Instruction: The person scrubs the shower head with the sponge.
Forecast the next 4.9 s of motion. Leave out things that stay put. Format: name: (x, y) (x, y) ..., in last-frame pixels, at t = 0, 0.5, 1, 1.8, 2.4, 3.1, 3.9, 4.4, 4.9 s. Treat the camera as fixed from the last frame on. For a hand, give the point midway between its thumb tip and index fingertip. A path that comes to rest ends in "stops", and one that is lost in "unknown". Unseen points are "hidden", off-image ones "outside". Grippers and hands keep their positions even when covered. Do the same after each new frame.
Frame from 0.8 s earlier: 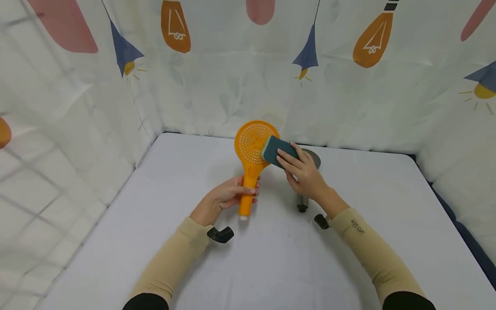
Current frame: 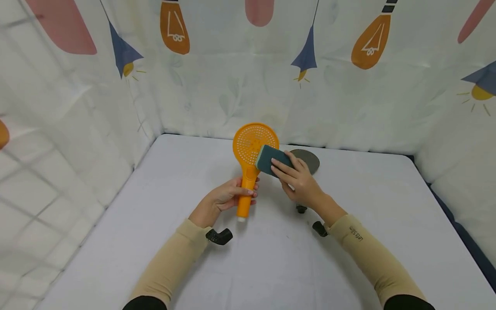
orange shower head: (253, 161) (253, 161) (253, 163) (266, 168) (265, 172) (266, 172) (260, 163) stops
green scrub sponge: (274, 162) (285, 145) (281, 152) (258, 157) (268, 140) (282, 135) (278, 152) (271, 156) (273, 158)
left hand: (248, 188) (249, 188) (250, 190) (259, 195) (261, 198) (261, 198) (257, 183) (258, 181) (253, 174)
right hand: (270, 171) (279, 157) (276, 162) (253, 169) (259, 151) (274, 143) (272, 163) (268, 168) (269, 171)

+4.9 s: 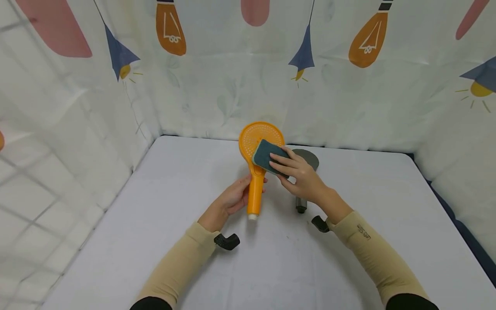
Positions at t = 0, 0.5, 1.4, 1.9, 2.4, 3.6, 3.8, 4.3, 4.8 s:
orange shower head: (260, 160) (251, 160) (234, 160) (230, 161) (233, 163) (223, 161) (225, 161) (227, 160) (220, 161)
green scrub sponge: (271, 158) (275, 157) (271, 183) (275, 187) (265, 174) (266, 183) (256, 179) (265, 179) (268, 185)
left hand: (251, 174) (253, 175) (240, 165) (230, 160) (234, 160) (221, 158) (224, 156) (225, 159) (216, 157)
right hand: (267, 171) (270, 169) (268, 197) (270, 201) (261, 189) (261, 197) (255, 194) (262, 192) (264, 197)

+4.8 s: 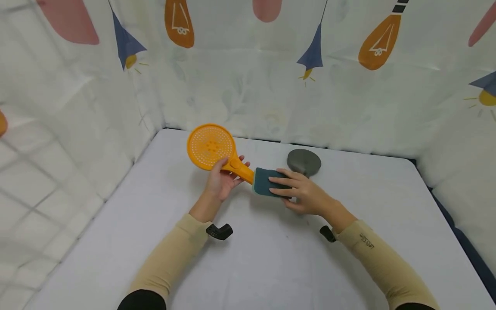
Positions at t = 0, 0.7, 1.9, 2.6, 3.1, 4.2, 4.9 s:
orange shower head: (223, 158) (233, 160) (232, 158) (234, 160) (240, 163) (219, 155) (219, 156)
green scrub sponge: (272, 183) (267, 182) (273, 190) (264, 206) (255, 191) (272, 176) (280, 176)
left hand: (220, 154) (232, 160) (227, 157) (226, 158) (233, 164) (210, 152) (212, 154)
right hand: (267, 195) (264, 196) (269, 204) (265, 220) (255, 207) (270, 187) (275, 182)

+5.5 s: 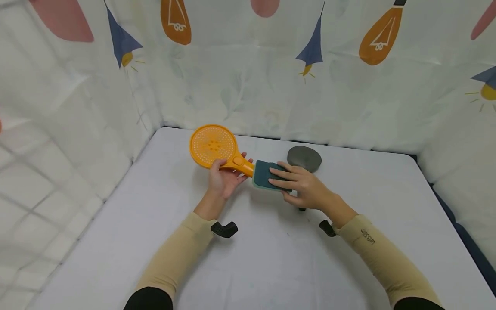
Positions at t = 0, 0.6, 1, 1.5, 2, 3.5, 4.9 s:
orange shower head: (226, 156) (225, 154) (236, 158) (232, 156) (239, 159) (250, 166) (234, 163)
green scrub sponge: (272, 177) (274, 180) (260, 171) (264, 176) (261, 183) (262, 185) (259, 186)
left hand: (222, 155) (219, 153) (231, 159) (227, 154) (234, 155) (243, 168) (227, 162)
right hand: (266, 187) (270, 191) (255, 185) (260, 190) (259, 197) (261, 202) (258, 200)

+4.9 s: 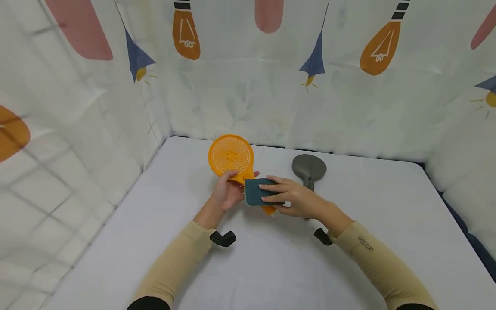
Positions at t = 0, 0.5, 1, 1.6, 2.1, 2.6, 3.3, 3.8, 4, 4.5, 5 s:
orange shower head: (239, 170) (230, 165) (233, 156) (231, 162) (230, 157) (230, 156) (235, 158) stops
green scrub sponge: (263, 192) (272, 185) (277, 178) (275, 178) (275, 184) (278, 181) (281, 182) (268, 177) (275, 183) (271, 180) (282, 190)
left hand: (233, 169) (226, 164) (232, 162) (237, 164) (234, 159) stops
right hand: (262, 206) (270, 197) (275, 190) (272, 191) (272, 198) (275, 194) (277, 193) (266, 195) (271, 198) (266, 197) (277, 204)

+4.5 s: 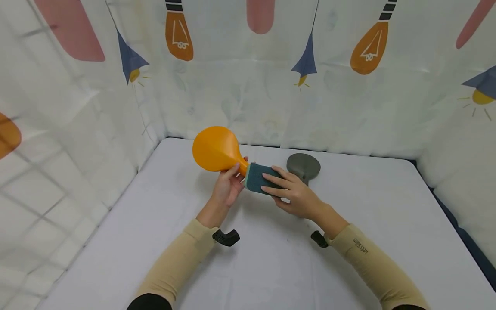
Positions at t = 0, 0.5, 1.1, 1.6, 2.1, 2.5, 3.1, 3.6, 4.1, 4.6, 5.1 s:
green scrub sponge: (264, 179) (275, 189) (276, 190) (269, 183) (261, 173) (267, 177) (272, 181) (269, 183) (256, 172) (267, 179) (274, 188)
left hand: (230, 158) (227, 158) (235, 164) (224, 155) (225, 155) (217, 154) (212, 154) (209, 155) (220, 158) (229, 158) (223, 156)
right hand: (260, 196) (271, 202) (272, 203) (267, 198) (259, 190) (264, 191) (267, 195) (264, 197) (252, 188) (264, 195) (270, 202)

